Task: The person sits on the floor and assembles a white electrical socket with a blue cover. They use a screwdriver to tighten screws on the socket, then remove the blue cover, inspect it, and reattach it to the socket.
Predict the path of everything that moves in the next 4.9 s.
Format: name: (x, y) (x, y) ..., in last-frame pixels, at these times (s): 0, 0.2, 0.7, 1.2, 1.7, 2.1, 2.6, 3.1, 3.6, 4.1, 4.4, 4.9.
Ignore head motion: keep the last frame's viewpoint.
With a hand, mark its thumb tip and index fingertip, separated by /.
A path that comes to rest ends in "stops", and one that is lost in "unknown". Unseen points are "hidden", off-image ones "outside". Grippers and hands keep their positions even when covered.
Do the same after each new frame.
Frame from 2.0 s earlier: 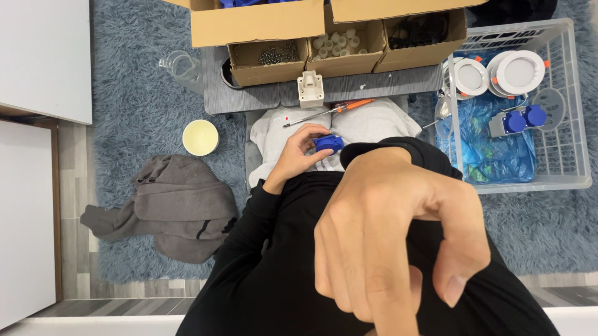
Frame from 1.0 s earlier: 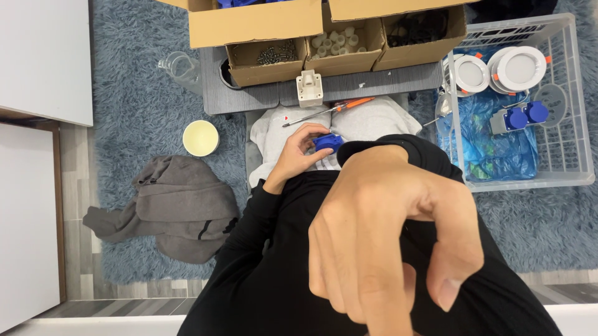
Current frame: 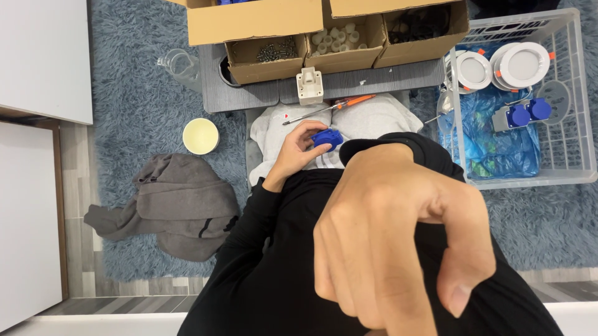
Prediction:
blue socket cover: (327, 139) (327, 139) (330, 138) (311, 121) (305, 126) (310, 130) (314, 132) hidden hidden hidden hidden hidden
white socket housing: (309, 86) (309, 86) (309, 86) (309, 86) (309, 86) (309, 86) (309, 86) (309, 86) (309, 86) (312, 91) (317, 93) (323, 102)
left hand: (328, 149)/(326, 130) (329, 149)/(326, 129) (330, 149)/(328, 129) (301, 125)/(311, 113) (292, 123)/(305, 103) (296, 120)/(312, 105) (308, 121)/(324, 108) (264, 11)/outside (296, 76)/(293, 55) (318, 103)/(312, 78) (328, 106)/(316, 75) (334, 115)/(318, 85)
right hand: (450, 305)/outside (460, 307)/outside (470, 309)/outside (304, 164)/(293, 151) (301, 142)/(303, 120) (300, 146)/(305, 119) (305, 146)/(314, 117) (313, 137)/(316, 110) (347, 107)/(355, 85) (352, 104)/(345, 104) (345, 107)/(342, 103) (344, 103)/(342, 99)

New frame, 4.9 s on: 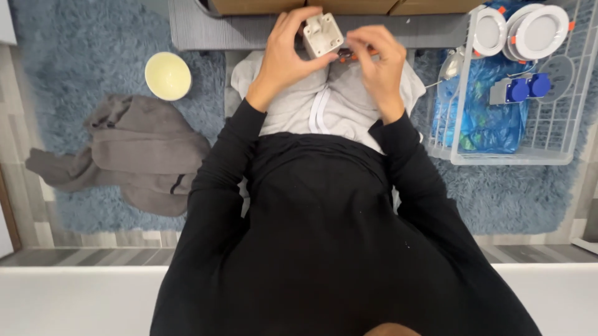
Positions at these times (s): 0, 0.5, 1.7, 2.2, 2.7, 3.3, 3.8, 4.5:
white socket housing: (322, 35) (314, 38) (322, 27) (321, 25) (321, 21) stops
left hand: (333, 56)/(319, 10) (326, 53)/(320, 6) (331, 47)/(316, 8) stops
right hand: (348, 41)/(347, 35) (320, 31)/(314, 26) (345, 21)/(341, 17) (329, 37)/(321, 30) (328, 34)/(320, 31) stops

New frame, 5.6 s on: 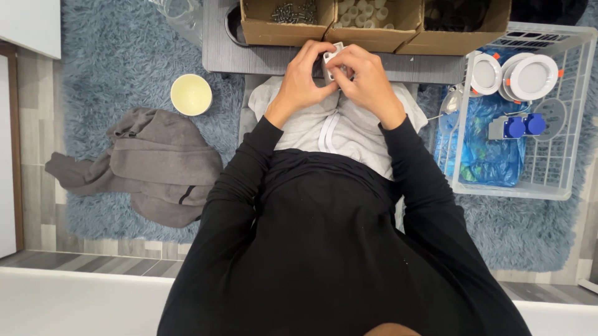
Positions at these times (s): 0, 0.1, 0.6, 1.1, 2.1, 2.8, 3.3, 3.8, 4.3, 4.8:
white socket housing: (333, 63) (333, 62) (333, 68) (333, 72) (336, 67) (332, 65) (335, 85) (338, 78) stops
left hand: (336, 83)/(334, 51) (337, 83)/(335, 50) (336, 86)/(334, 55) (340, 88)/(333, 58) (339, 84)/(333, 54) (332, 84)/(331, 45) (328, 84)/(332, 61) (332, 94)/(330, 56) (335, 108)/(332, 59) (335, 100)/(335, 57)
right hand: (334, 71)/(330, 68) (334, 71)/(331, 68) (335, 75)/(331, 72) (336, 74)/(332, 72) (352, 59)/(349, 54) (362, 58)/(359, 55) (358, 62)/(354, 60) (340, 99)/(345, 64) (343, 102)/(348, 60) (340, 107)/(348, 58)

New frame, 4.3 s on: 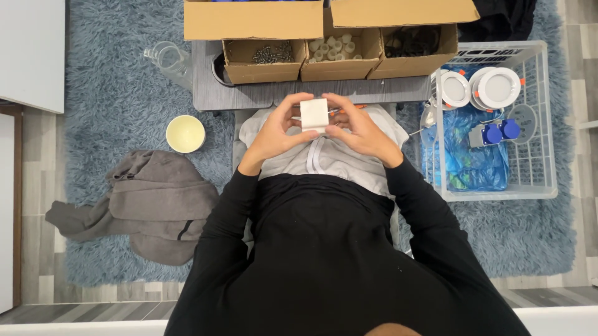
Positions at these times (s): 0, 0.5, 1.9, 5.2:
left hand: (319, 137)/(311, 95) (318, 130)/(313, 94) (319, 126)/(319, 95) (322, 132)/(319, 116)

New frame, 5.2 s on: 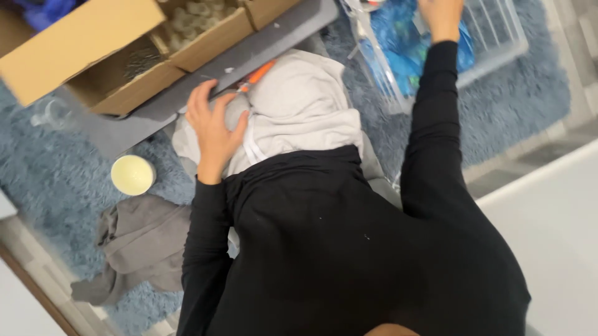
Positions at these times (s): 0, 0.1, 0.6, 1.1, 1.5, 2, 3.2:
white socket with blue cover: hidden hidden (404, 0) (208, 96) stops
left hand: (250, 112)/(238, 96) (254, 115)/(242, 98) (248, 106)/(237, 86) (207, 91)/(209, 74) (221, 81)/(209, 80) (212, 87)/(210, 77) (213, 83)/(206, 74)

